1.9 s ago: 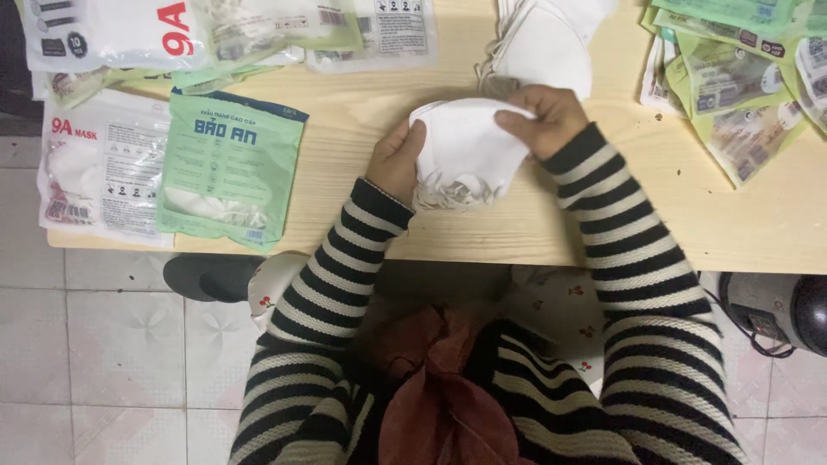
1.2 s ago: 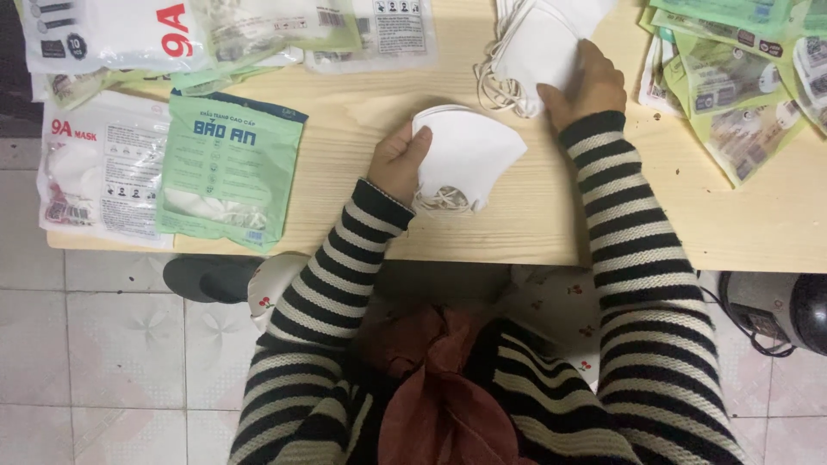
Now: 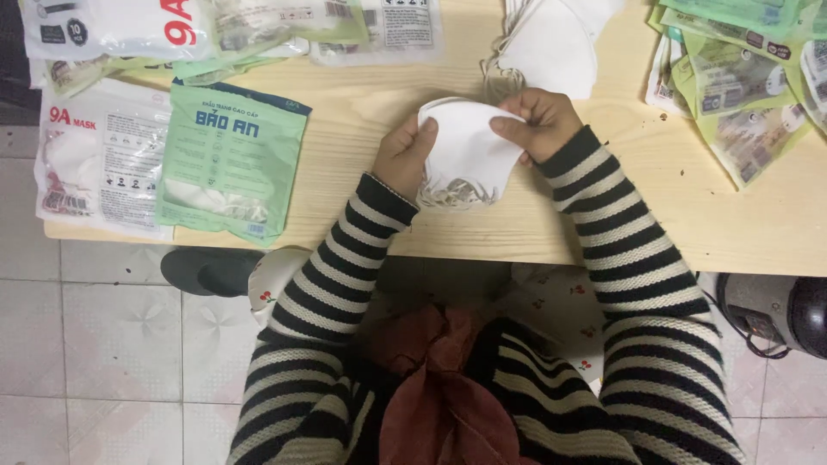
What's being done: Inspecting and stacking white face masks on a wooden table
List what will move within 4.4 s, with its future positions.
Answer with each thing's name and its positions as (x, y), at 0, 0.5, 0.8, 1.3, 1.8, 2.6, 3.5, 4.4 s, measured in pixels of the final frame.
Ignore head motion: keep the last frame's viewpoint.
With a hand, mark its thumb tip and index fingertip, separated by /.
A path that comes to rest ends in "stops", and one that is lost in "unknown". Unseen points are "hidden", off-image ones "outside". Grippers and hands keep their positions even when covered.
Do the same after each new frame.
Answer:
white face mask: (549, 49) (549, 49) (549, 49) (539, 52) (542, 73) (472, 150) hidden hidden
left hand: (432, 122)/(451, 108) (433, 125)/(449, 110) (432, 126)/(448, 112) (433, 127)/(448, 114) (430, 125)/(445, 111) (438, 129)/(450, 112) (437, 130)/(446, 114) (441, 146)/(465, 138)
right hand: (492, 118)/(499, 122) (553, 81)/(601, 38) (551, 81)/(599, 38) (581, 64)/(588, 66) (599, 62)/(595, 61) (519, 92)/(520, 96) (579, 70)/(588, 52) (563, 76)/(576, 62)

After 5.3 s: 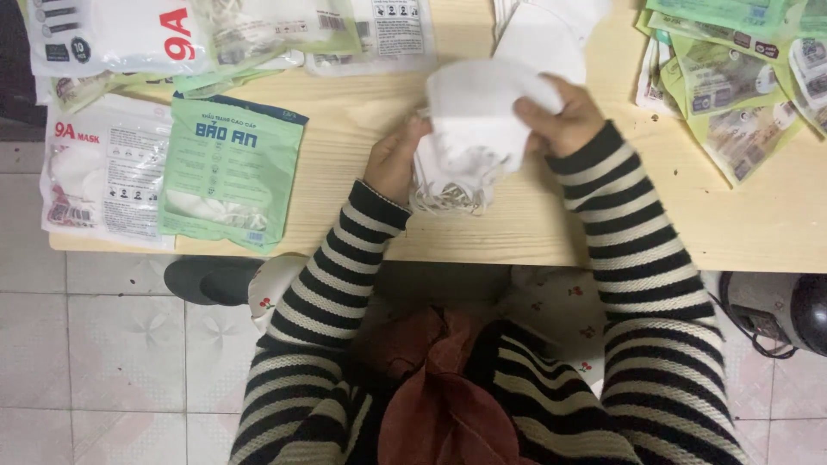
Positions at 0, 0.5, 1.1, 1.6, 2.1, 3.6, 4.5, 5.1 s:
stack of white face masks: (455, 172) (460, 153) (449, 158) (461, 156) (462, 158) (456, 152) (464, 155) (465, 157)
white face mask: (486, 114) (464, 146) hidden hidden hidden hidden hidden hidden
white face mask: (543, 39) (543, 39) (511, 84) (465, 149) hidden hidden hidden hidden
white face mask: hidden hidden hidden (536, 50) (536, 52) (458, 145) hidden hidden
left hand: (416, 118)/(445, 124) (422, 122)/(436, 119) (420, 123)/(434, 128) (415, 117)/(437, 129) (426, 131)/(439, 124) (423, 131)/(436, 119) (429, 135)/(441, 122) (431, 137)/(442, 126)
right hand: (514, 106)/(503, 95) (478, 122)/(488, 117) (562, 68)/(563, 81) (496, 113)/(497, 122) (544, 75)/(597, 36) (492, 108)/(495, 108) (549, 85)/(554, 71) (545, 69)/(579, 7)

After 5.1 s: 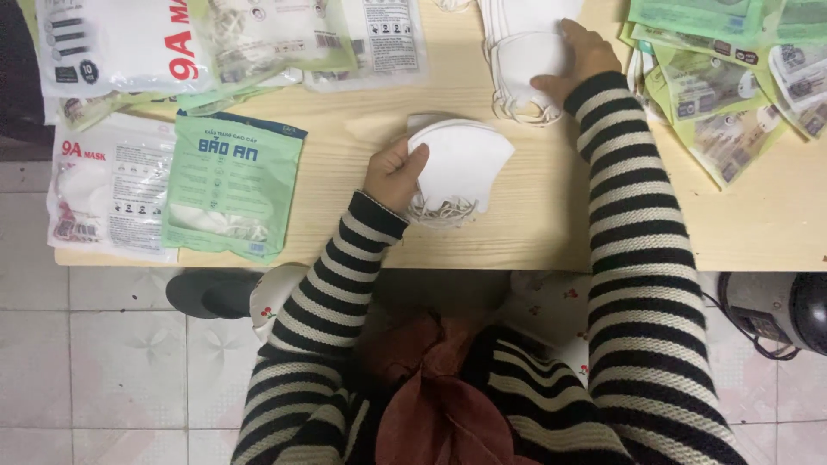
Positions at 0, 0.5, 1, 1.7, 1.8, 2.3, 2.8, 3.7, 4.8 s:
stack of white face masks: (459, 165) (459, 165) (449, 166) (445, 168) (446, 167) (442, 163) (455, 166) (453, 168) (438, 170)
white face mask: (531, 67) (534, 82) (534, 118) (463, 161) (464, 161) (474, 155) (466, 164) hidden hidden
white face mask: hidden hidden hidden (523, 65) (523, 65) (523, 65) (523, 65) (540, 67) hidden
left hand: (425, 147)/(436, 136) (426, 147)/(437, 134) (420, 148)/(434, 145) (411, 135)/(432, 133) (419, 142)/(435, 130) (407, 134)/(422, 117) (423, 145)/(428, 121) (408, 149)/(426, 136) (402, 130)/(422, 129)
right hand: (533, 80)/(563, 21) (563, 61)/(560, 57) (569, 81)/(588, 77) (483, 129)/(494, 124) (482, 130)/(492, 126) (497, 124)/(499, 119) (536, 65)/(531, 53) (582, 54)/(600, 40) (523, 82)/(528, 82)

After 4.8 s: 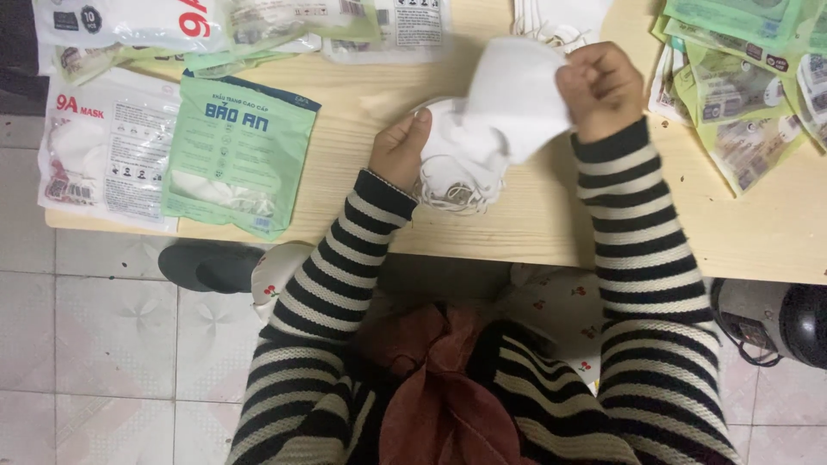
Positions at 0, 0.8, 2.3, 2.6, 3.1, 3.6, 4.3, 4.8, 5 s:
stack of white face masks: (459, 158) (465, 144) (468, 149) (453, 159) (457, 158) (489, 121) (568, 54) stops
white face mask: (518, 96) (470, 138) hidden hidden hidden hidden hidden hidden hidden
white face mask: hidden (547, 10) (573, 58) (479, 143) (415, 99) (407, 97) (443, 124) (446, 128) (448, 129)
white face mask: hidden hidden hidden hidden hidden hidden (548, 49) (545, 69) (544, 66)
left hand: (427, 112)/(446, 113) (432, 125)/(435, 113) (426, 122)/(440, 112) (425, 118)/(441, 108) (367, 91)/(377, 72) (357, 89)/(362, 72) (401, 108)/(409, 94) (406, 110)/(415, 99) (409, 111)/(418, 102)
right hand: (557, 71)/(564, 71) (564, 20)/(565, 3) (603, 38)/(613, 51) (493, 120)/(496, 117) (473, 102)/(484, 71) (490, 132)/(500, 68) (564, 58)/(593, 10) (561, 83)/(576, 46) (566, 78)/(578, 55)

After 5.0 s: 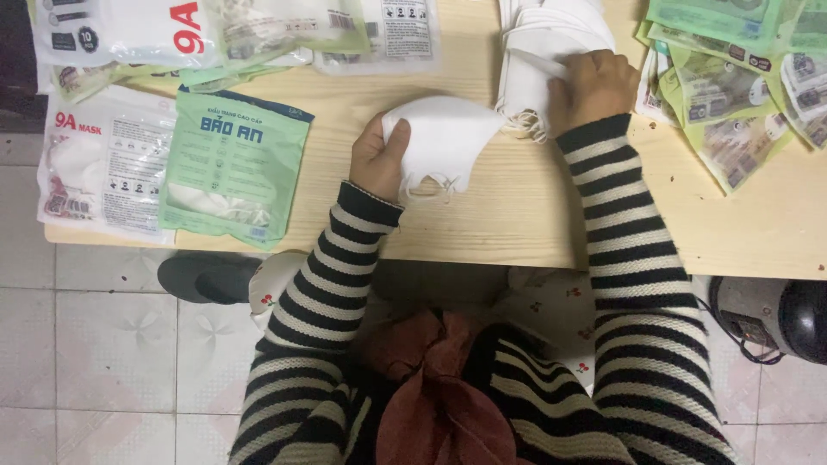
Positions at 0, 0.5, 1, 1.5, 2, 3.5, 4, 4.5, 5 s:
white face mask: (442, 138) (432, 147) (458, 158) (452, 150) (431, 136) (448, 147) (422, 140) (444, 147) (449, 148)
white face mask: (535, 74) (488, 147) (464, 154) hidden hidden hidden hidden hidden hidden
white face mask: hidden (553, 57) (553, 57) (547, 75) (513, 102) (453, 146) hidden hidden hidden
white face mask: hidden hidden hidden hidden hidden (548, 72) (495, 122) (449, 146) hidden
left hand: (404, 121)/(412, 113) (418, 125)/(424, 96) (430, 137)/(443, 130) (422, 130)/(433, 118) (405, 121)/(412, 108) (419, 130)/(427, 119) (409, 123)/(413, 109) (419, 131)/(424, 112) (420, 131)/(425, 113)
right hand: (557, 85)/(567, 63) (500, 130)/(506, 127) (500, 109)/(504, 104) (552, 93)/(587, 45) (519, 105)/(535, 98) (573, 72)/(597, 47) (527, 99)/(534, 94) (491, 110)/(497, 107) (548, 89)/(604, 20)

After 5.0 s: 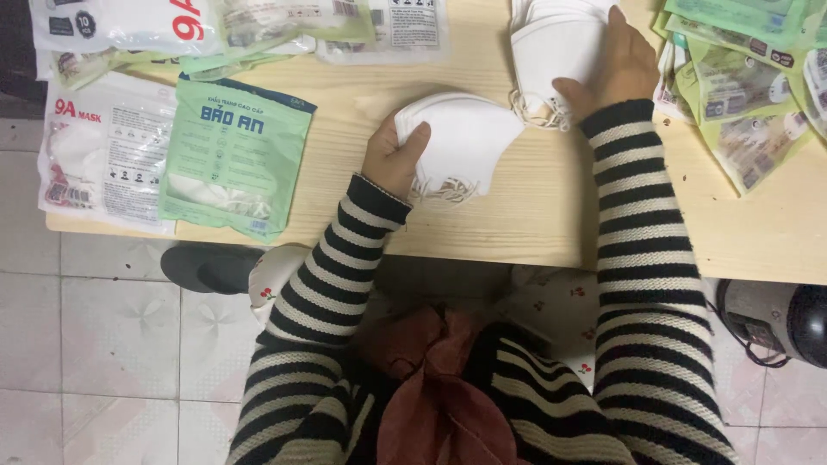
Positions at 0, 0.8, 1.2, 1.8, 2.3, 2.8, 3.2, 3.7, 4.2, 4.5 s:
white face mask: (455, 142) (427, 136) (452, 139) (461, 150) (460, 145) (456, 142) (457, 147) (463, 157) (464, 147) (449, 157)
white face mask: (560, 62) (497, 117) (457, 137) hidden hidden hidden hidden hidden hidden hidden
white face mask: hidden (567, 53) (567, 53) (560, 59) (560, 66) (596, 60) (478, 136) (473, 154) hidden hidden
white face mask: hidden hidden hidden hidden hidden hidden (580, 64) (564, 73) (566, 84) (508, 158)
left hand: (426, 124)/(431, 105) (416, 116)/(421, 100) (430, 123)/(427, 101) (436, 134)/(440, 113) (429, 131)/(417, 80) (431, 132)/(440, 117) (433, 117)/(442, 112) (439, 131)/(450, 124) (426, 125)/(443, 103) (443, 133)/(458, 117)
right hand: (559, 82)/(621, 10) (508, 117)/(512, 107) (454, 135)/(473, 118) (553, 80)/(618, 9) (603, 60)/(617, 58) (659, 21)/(664, 29) (505, 108)/(514, 104) (569, 83)/(607, 44) (591, 63)/(601, 62) (514, 129)/(518, 124)

